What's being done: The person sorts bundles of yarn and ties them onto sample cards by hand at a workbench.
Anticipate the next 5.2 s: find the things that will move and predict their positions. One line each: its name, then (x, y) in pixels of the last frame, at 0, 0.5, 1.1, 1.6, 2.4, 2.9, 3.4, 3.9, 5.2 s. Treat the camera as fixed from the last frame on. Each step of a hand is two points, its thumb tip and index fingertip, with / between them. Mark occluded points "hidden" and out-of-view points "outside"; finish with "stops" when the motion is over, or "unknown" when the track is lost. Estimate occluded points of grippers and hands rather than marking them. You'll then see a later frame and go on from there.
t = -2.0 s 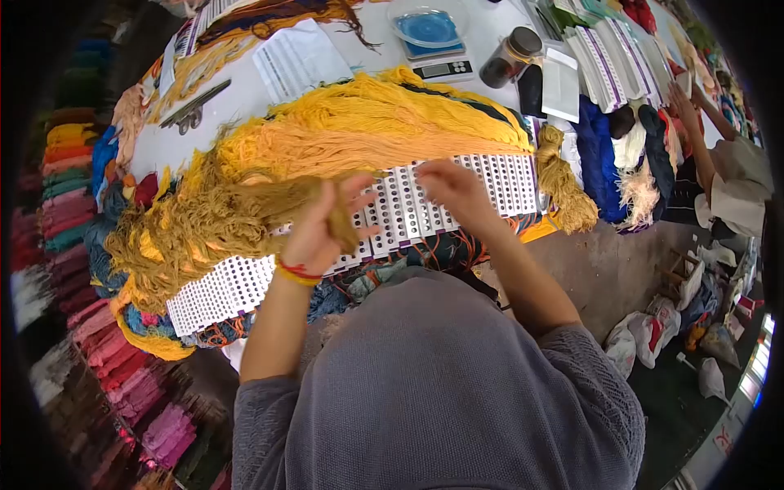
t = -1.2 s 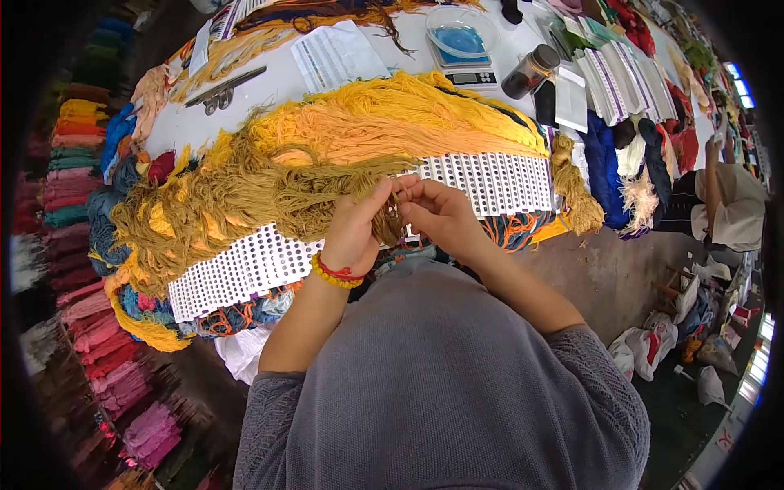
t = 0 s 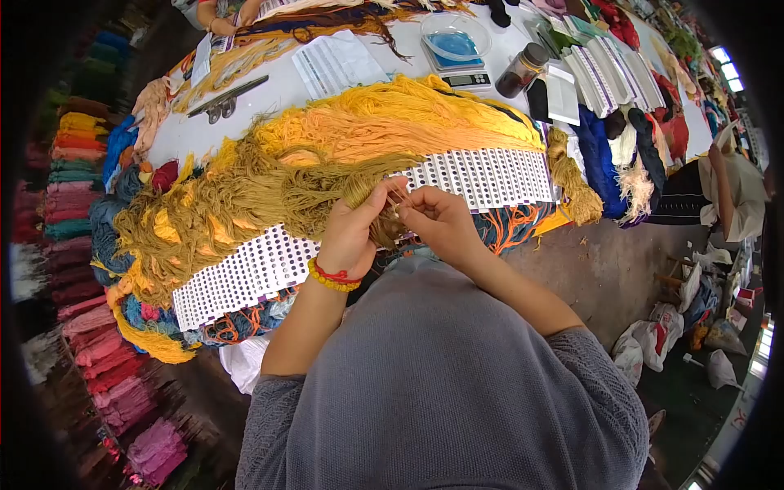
olive-gold yarn bundle: (270, 196) (269, 198) (272, 197) (272, 195) (273, 196) (272, 195) (274, 194) (274, 194) (302, 178)
left hand: (380, 186)/(401, 182) (362, 180)/(405, 183) (376, 184)/(417, 187) (375, 186)/(410, 190) (370, 182)/(411, 192) (364, 184)/(405, 189) (376, 188)/(414, 191) (375, 186)/(415, 191) (351, 197)/(355, 210)
right hand: (402, 214)/(402, 213) (446, 192)/(430, 206) (405, 214)/(402, 217) (407, 212)/(405, 213) (403, 217)/(400, 220) (410, 208)/(399, 209) (405, 216)/(401, 221) (405, 215)/(399, 216) (460, 173)/(468, 175)

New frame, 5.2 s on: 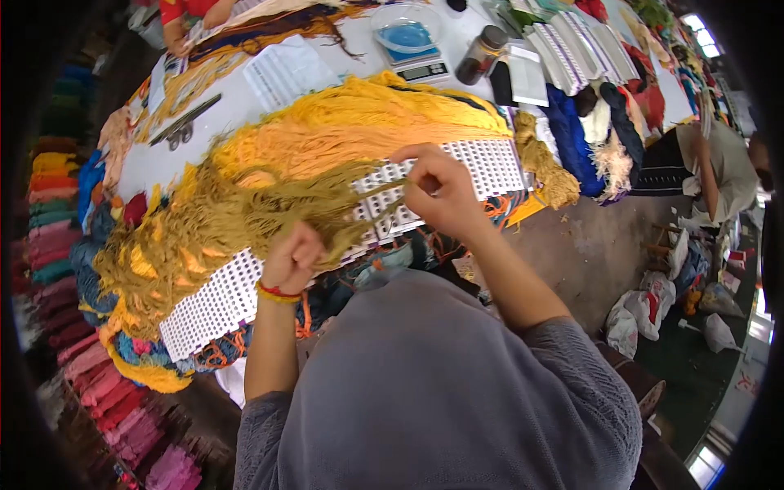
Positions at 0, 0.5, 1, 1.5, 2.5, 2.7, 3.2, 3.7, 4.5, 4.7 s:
olive-gold yarn bundle: (245, 218) (269, 201) (250, 191) (270, 191) (271, 191) (271, 191) (276, 184) (251, 189) (235, 199) (228, 210)
left hand: (300, 224)/(306, 237) (140, 247)/(145, 243) (295, 166)/(307, 169) (395, 160)/(399, 163) (382, 163)/(375, 164) (388, 164)/(379, 169) (388, 155)/(395, 159) (277, 175)/(276, 180) (344, 159)/(386, 157) (333, 171)/(381, 167)
right hand: (406, 189)/(415, 190) (562, 123)/(561, 125) (478, 125)/(477, 127) (409, 159)/(409, 155) (407, 162)/(411, 154) (407, 163)/(411, 155) (400, 162)/(405, 151) (397, 169)/(400, 154) (389, 171)/(386, 178) (383, 188)/(379, 188)

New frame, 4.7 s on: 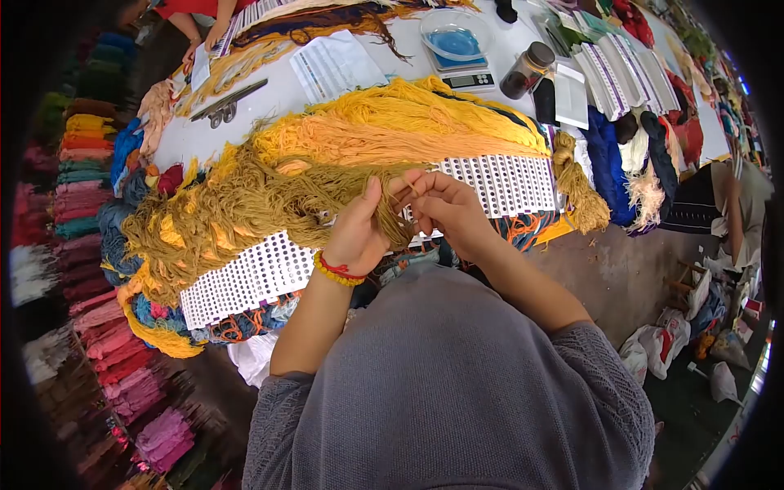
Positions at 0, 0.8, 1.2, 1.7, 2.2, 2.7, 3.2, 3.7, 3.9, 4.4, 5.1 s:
olive-gold yarn bundle: (267, 200) (261, 217) stops
left hand: (372, 175)/(418, 176) (374, 202)/(421, 201) (373, 204)/(418, 203) (386, 225)/(401, 203) (386, 230)/(398, 207) (396, 235)/(395, 203) (359, 206)/(404, 209) (365, 213)/(405, 208) (354, 207)/(404, 204) (355, 207)/(407, 210) (357, 210)/(406, 214)
right hand: (418, 197)/(414, 197) (394, 227)/(391, 228) (396, 240)/(394, 238) (403, 239)/(404, 246) (411, 233)/(409, 239) (413, 236)/(412, 242) (423, 214)/(403, 216) (388, 224)/(386, 231) (402, 220)/(395, 225) (389, 241)/(386, 241) (393, 245)/(390, 240)

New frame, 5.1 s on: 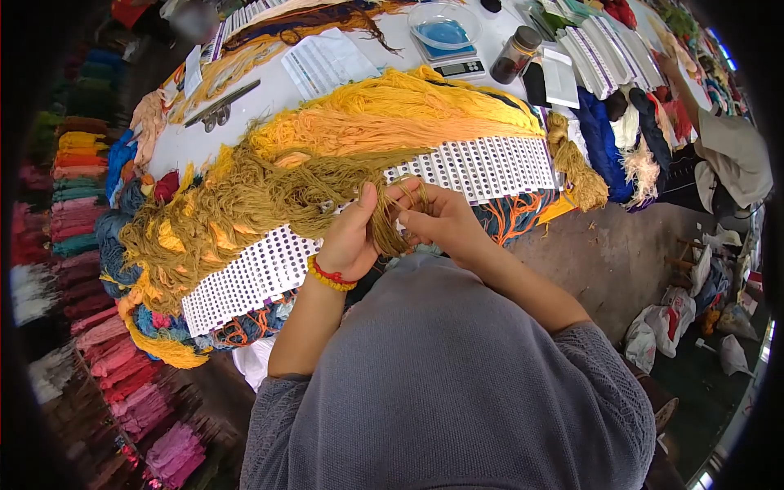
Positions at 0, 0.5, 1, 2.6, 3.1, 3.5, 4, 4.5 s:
olive-gold yarn bundle: (270, 196) (272, 197) (277, 194) (326, 117) (313, 165) stops
left hand: (365, 180)/(413, 185) (376, 183)/(419, 189) (404, 197)/(425, 188) (95, 221)/(101, 216) (439, 146)/(438, 153) (442, 152)/(448, 152) (443, 148)/(443, 153) (433, 144)/(422, 151)
right hand: (403, 215)/(399, 211) (401, 214)/(397, 216) (405, 211)/(403, 210) (681, 124)/(677, 121) (452, 143)/(454, 144) (452, 152)/(457, 145) (452, 144)/(456, 139) (455, 150)/(460, 144)

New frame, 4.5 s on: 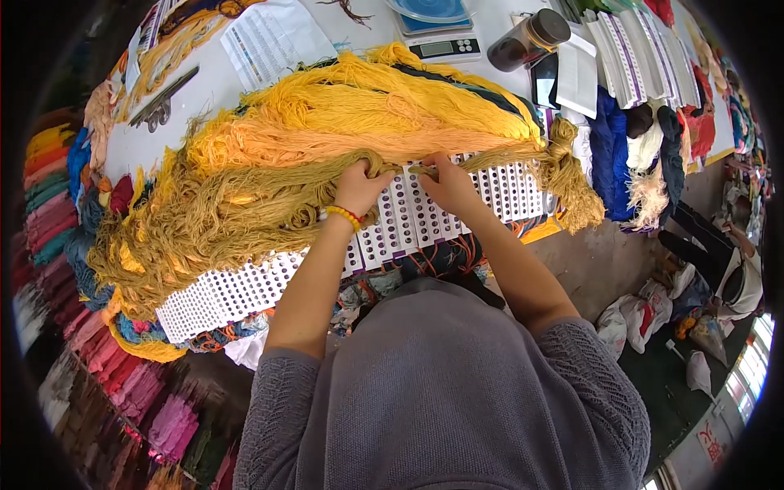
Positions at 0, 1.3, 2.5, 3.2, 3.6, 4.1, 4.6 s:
olive-gold yarn bundle: (251, 208) (224, 215) (135, 380) (238, 403) (330, 431) (355, 426) (285, 402)
left hand: (393, 173)/(379, 178) (145, 205)/(147, 209) unknown
right hand: (422, 178)/(431, 167) (406, 184)/(413, 165) (284, 250)/(281, 238) (434, 343)/(426, 343) (499, 365)/(491, 354) (516, 354)/(510, 347) (486, 349)/(481, 346)

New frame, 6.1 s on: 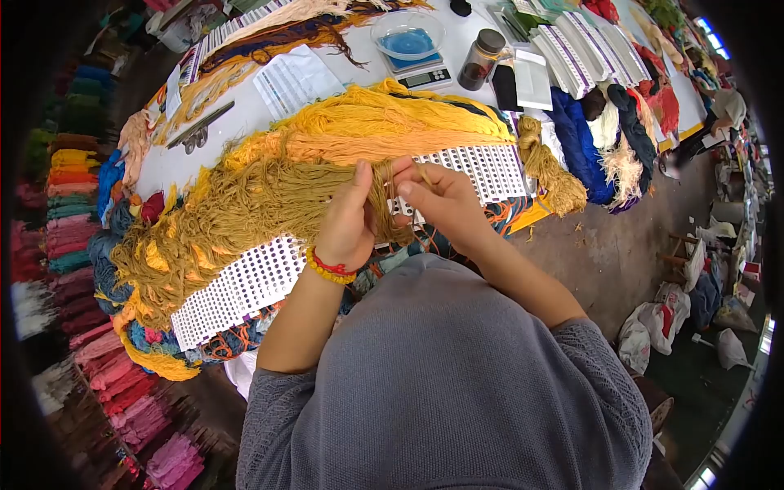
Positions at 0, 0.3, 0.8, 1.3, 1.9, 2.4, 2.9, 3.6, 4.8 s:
left hand: (359, 160)/(405, 163) (367, 161)/(412, 165) (389, 189)/(395, 186) (346, 174)/(376, 175) (358, 171)/(404, 171) (389, 191)/(393, 170) (383, 189)/(389, 172) (367, 188)/(385, 176) (380, 179)/(403, 173)
right hand: (405, 183)/(397, 178) (394, 195)/(396, 201) (401, 198)/(402, 205) (446, 165)/(417, 181) (394, 205)/(391, 207) (398, 198)/(398, 208) (401, 194)/(398, 201) (405, 187)/(406, 187) (393, 196)/(392, 203)

